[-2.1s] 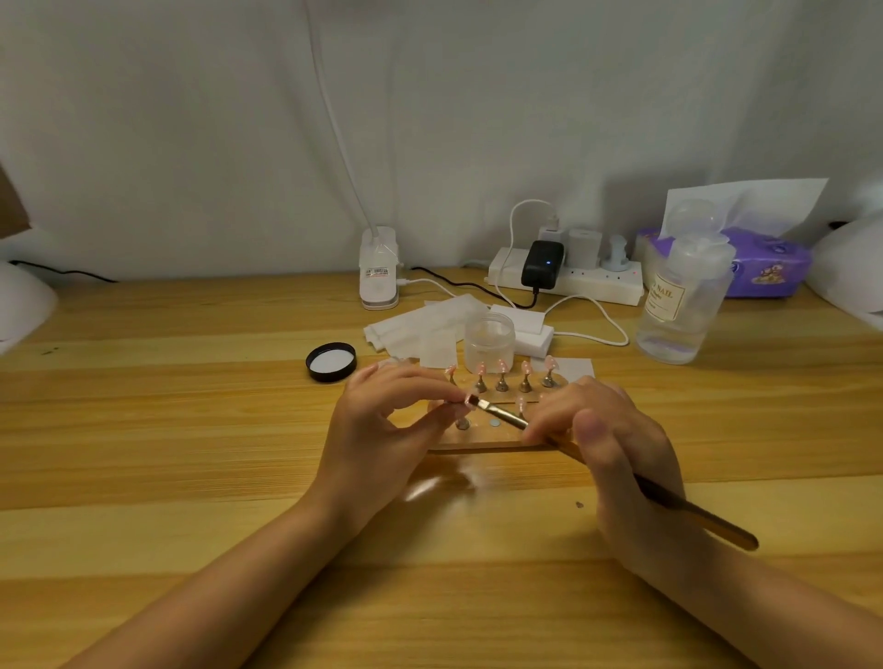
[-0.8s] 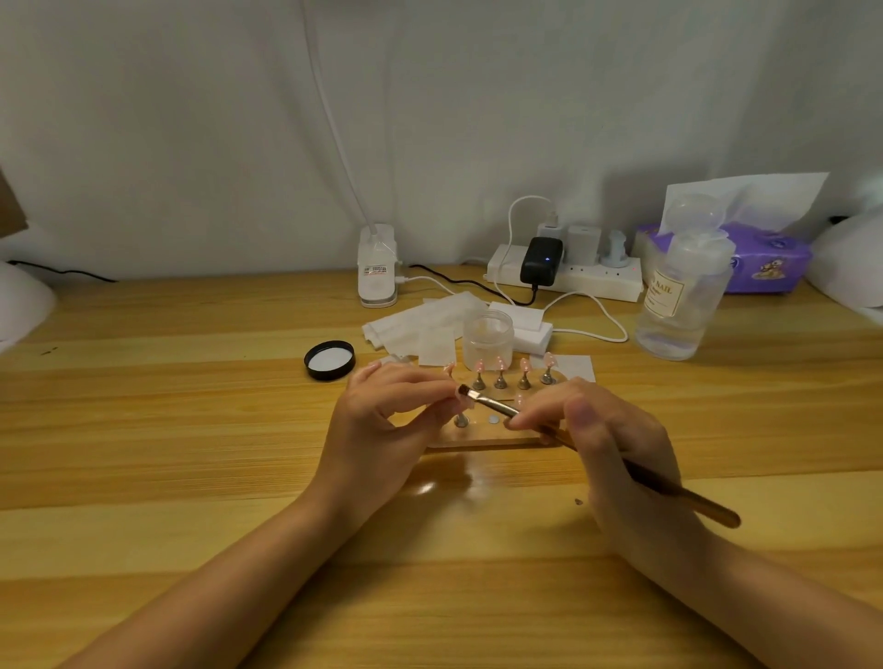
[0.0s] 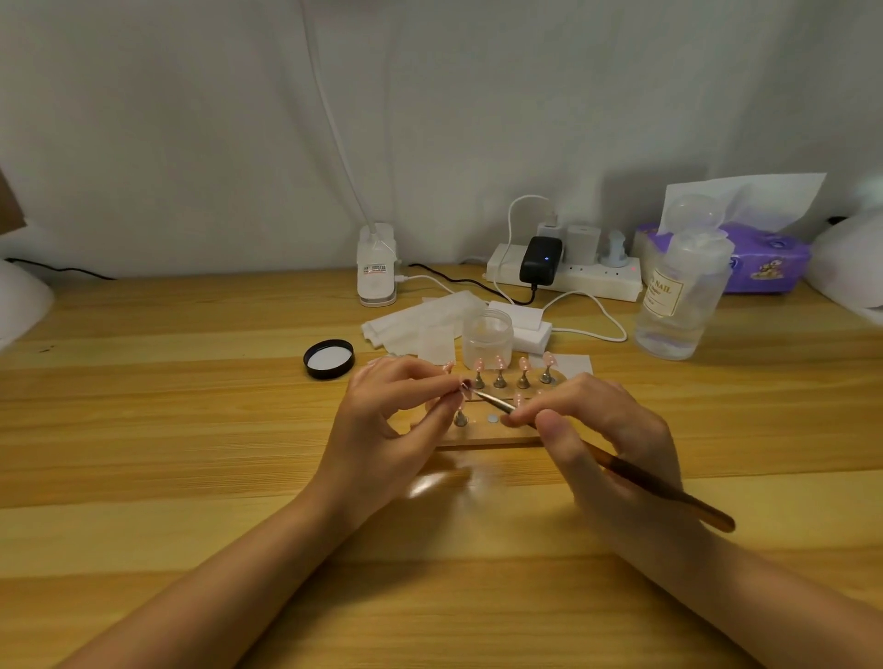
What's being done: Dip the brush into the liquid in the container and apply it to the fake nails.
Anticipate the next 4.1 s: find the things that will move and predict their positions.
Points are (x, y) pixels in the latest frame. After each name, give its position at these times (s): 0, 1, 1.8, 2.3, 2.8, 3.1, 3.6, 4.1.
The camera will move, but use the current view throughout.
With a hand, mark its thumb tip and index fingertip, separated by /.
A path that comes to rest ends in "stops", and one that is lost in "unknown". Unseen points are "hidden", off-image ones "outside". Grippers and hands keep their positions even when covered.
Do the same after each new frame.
wooden-handled nail brush: (602, 457) (619, 470) (643, 413) (626, 405) (582, 414) (571, 418) (582, 422) (585, 429)
pink fake nail on metal stand: (466, 390) (471, 397) (478, 362) (499, 403) (496, 409) stops
left hand: (465, 397)/(476, 365) (470, 408)/(480, 390) (485, 369)/(490, 356) (505, 410)/(508, 359) (505, 416)/(508, 365) (507, 414)/(508, 364) (512, 422)/(505, 381) (509, 410)/(515, 395)
right hand: (548, 398)/(508, 414) (553, 397)/(522, 426) (591, 356)/(561, 371) (585, 345)/(553, 359) (511, 414)/(529, 384) (515, 415)/(524, 388) (519, 404)/(530, 378) (507, 416)/(528, 379)

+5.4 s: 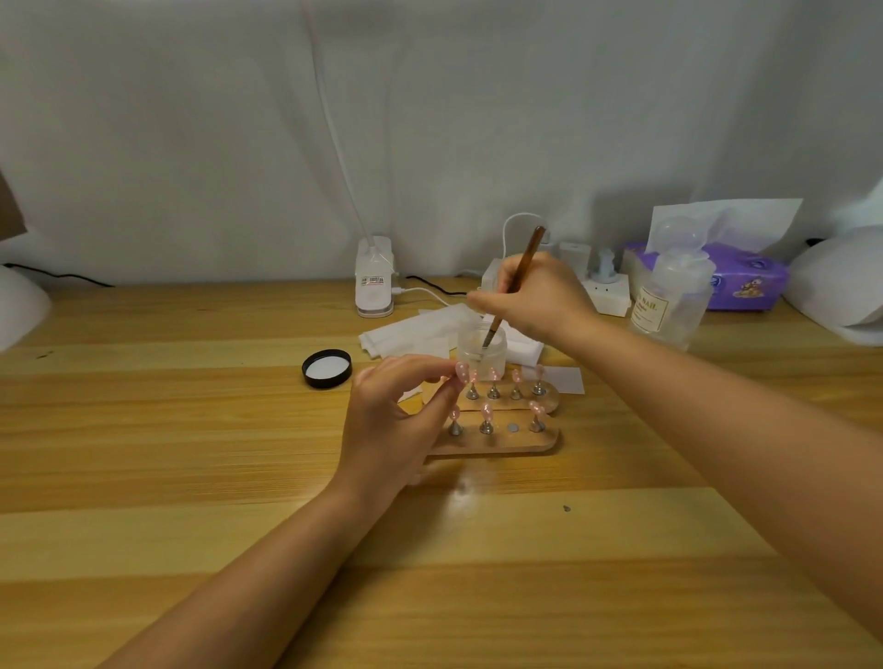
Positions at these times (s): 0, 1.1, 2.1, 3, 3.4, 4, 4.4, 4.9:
wooden-handled nail brush: (513, 288) (601, 418) (608, 441) (631, 438) (572, 443) (598, 445) (606, 447) (589, 441)
pink fake nail on metal stand: (461, 374) (470, 375) (481, 383) stops
left hand: (467, 382)/(470, 358) (467, 385)/(476, 360) (468, 393)/(482, 378) stops
right hand: (465, 288)/(496, 302) (544, 372)/(530, 369) (576, 370)/(518, 412) (598, 367)/(539, 407) (511, 400)/(509, 396) (570, 376)/(517, 405) (577, 373)/(527, 407) (561, 375)/(515, 403)

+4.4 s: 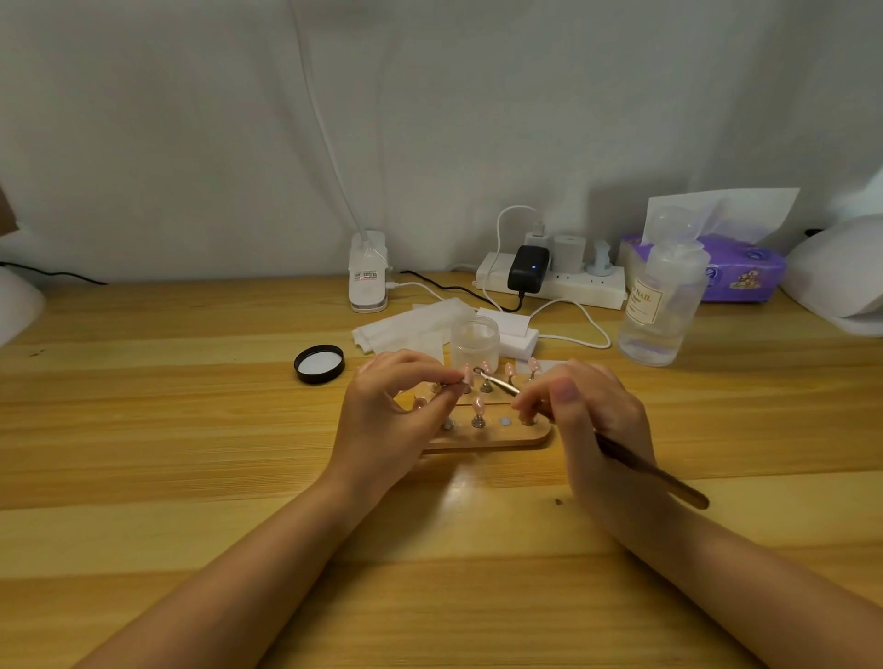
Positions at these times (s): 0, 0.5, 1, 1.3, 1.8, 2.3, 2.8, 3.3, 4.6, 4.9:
wooden-handled nail brush: (595, 439) (577, 433) (578, 439) (579, 432) (579, 432) (583, 437) (575, 452) (580, 446) (595, 438) (596, 441)
right hand: (565, 364)/(516, 399) (549, 366)/(503, 395) (544, 371)/(499, 403) (550, 364)/(505, 394) (549, 368)/(499, 402) (551, 373)/(498, 410) (535, 379)/(491, 418) (546, 375)/(494, 409) (566, 367)/(512, 402) (566, 369)/(509, 416)

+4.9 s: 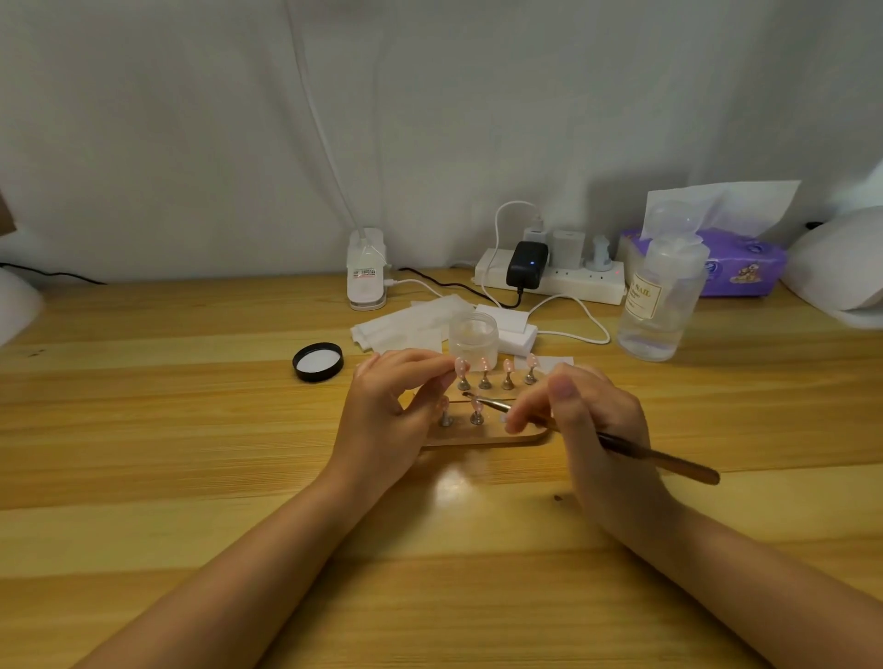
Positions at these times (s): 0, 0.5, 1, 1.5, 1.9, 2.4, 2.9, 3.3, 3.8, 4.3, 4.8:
wooden-handled nail brush: (593, 437) (591, 432) (574, 427) (573, 432) (572, 432) (589, 433) (557, 414) (550, 423) (578, 401) (560, 420) (606, 389)
pink fake nail on metal stand: (459, 366) (463, 367) (465, 368) (464, 369) (464, 369) (464, 370) (471, 378) (485, 392) (516, 372) (503, 408) (503, 409)
left hand: (453, 374)/(470, 344) (448, 380)/(469, 361) (446, 382)/(465, 365) (447, 381)/(466, 364) (450, 382)/(465, 365) (459, 385)/(473, 360) (474, 394)/(484, 360) (483, 409)/(496, 364) (501, 408)/(488, 356) (495, 427)/(483, 358) (494, 428)/(483, 364)
right hand: (563, 365)/(507, 412) (558, 358)/(509, 395) (540, 360)/(501, 385) (539, 366)/(495, 398) (537, 366)/(495, 399) (550, 361)/(505, 404) (481, 397)/(502, 364) (481, 401)/(495, 373) (507, 377)/(526, 357) (496, 406)/(500, 387) (544, 350)/(536, 356)

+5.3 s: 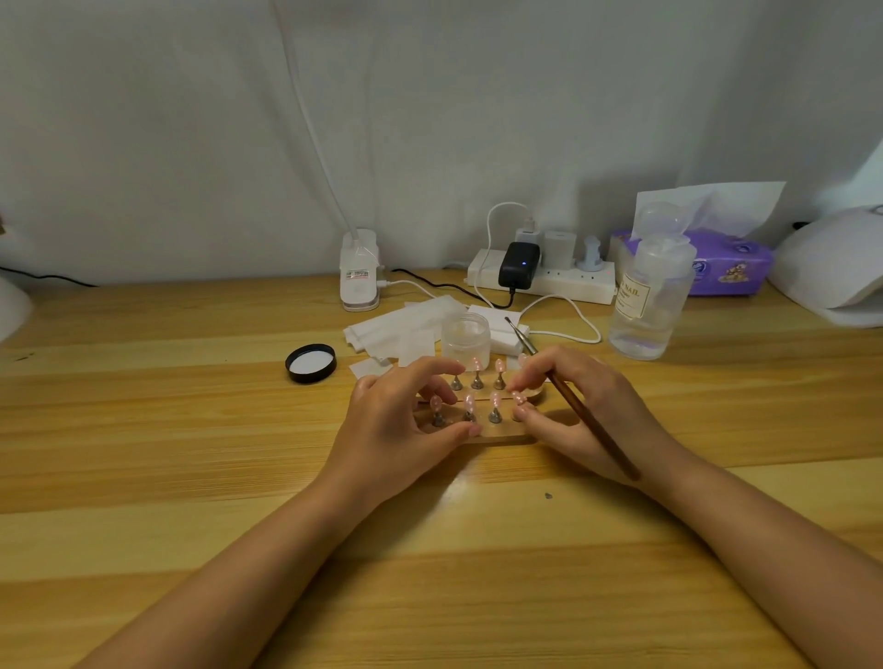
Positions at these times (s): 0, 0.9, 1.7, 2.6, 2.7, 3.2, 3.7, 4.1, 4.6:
wooden-handled nail brush: (573, 399) (581, 399) (561, 410) (484, 282) (486, 279) (547, 270) (597, 321) (594, 404) (588, 405)
pink fake nail on metal stand: (519, 403) (526, 382) (478, 377) (454, 365) (455, 366) (458, 366) (457, 365) (465, 374) (465, 372)
left hand: (485, 427)/(473, 363) (487, 429)/(476, 372) (476, 394)/(477, 377) (454, 386)/(465, 367) (453, 387)/(464, 370) (451, 388)/(461, 365) (451, 381)/(462, 366) (454, 389)/(462, 374) (452, 388)/(462, 376)
right hand: (509, 410)/(509, 385) (513, 392)/(526, 369) (486, 382)/(489, 361) (436, 298)/(470, 300) (437, 290)/(471, 295) (507, 253)/(528, 272) (554, 279)/(530, 299) (563, 343)/(514, 374) (560, 347)/(506, 379)

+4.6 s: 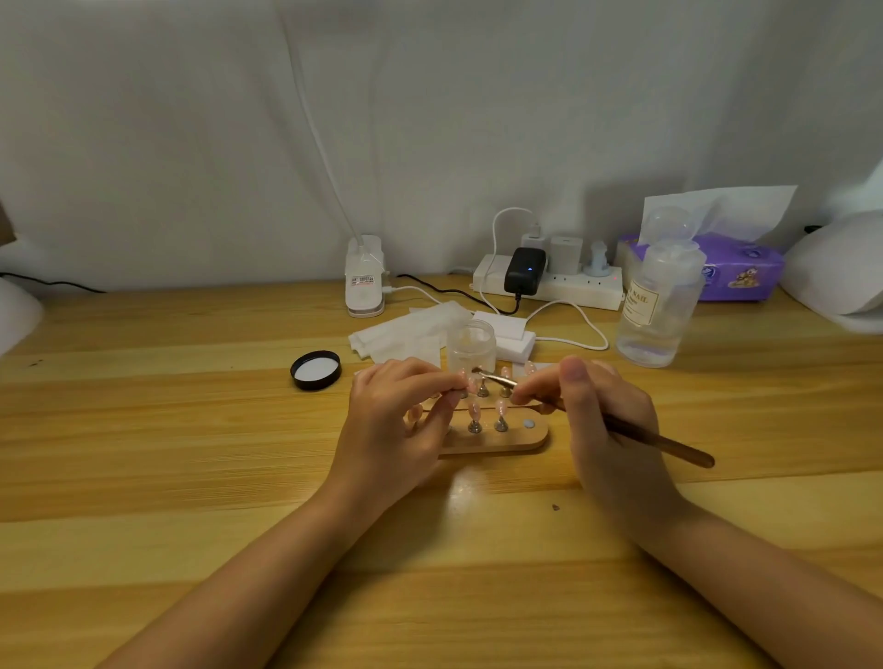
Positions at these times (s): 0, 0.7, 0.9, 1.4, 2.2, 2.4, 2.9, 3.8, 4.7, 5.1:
wooden-handled nail brush: (596, 417) (597, 422) (607, 430) (610, 431) (611, 426) (611, 420) (592, 443) (592, 431) (599, 421) (607, 432)
left hand: (457, 397)/(468, 384) (459, 397)/(470, 381) (459, 397)/(470, 382) (459, 397)/(467, 382) (461, 393)/(470, 376) (461, 391)/(470, 371) (467, 394)/(466, 379) (462, 395)/(460, 386) (467, 393)/(466, 376) (461, 389)/(465, 356)
right hand: (567, 357)/(513, 389) (566, 358)/(517, 391) (575, 361)/(527, 410) (571, 363)/(525, 404) (577, 360)/(529, 409) (583, 357)/(531, 392) (561, 368)/(511, 398) (558, 363)/(513, 392) (566, 360)/(520, 388) (572, 363)/(531, 406)

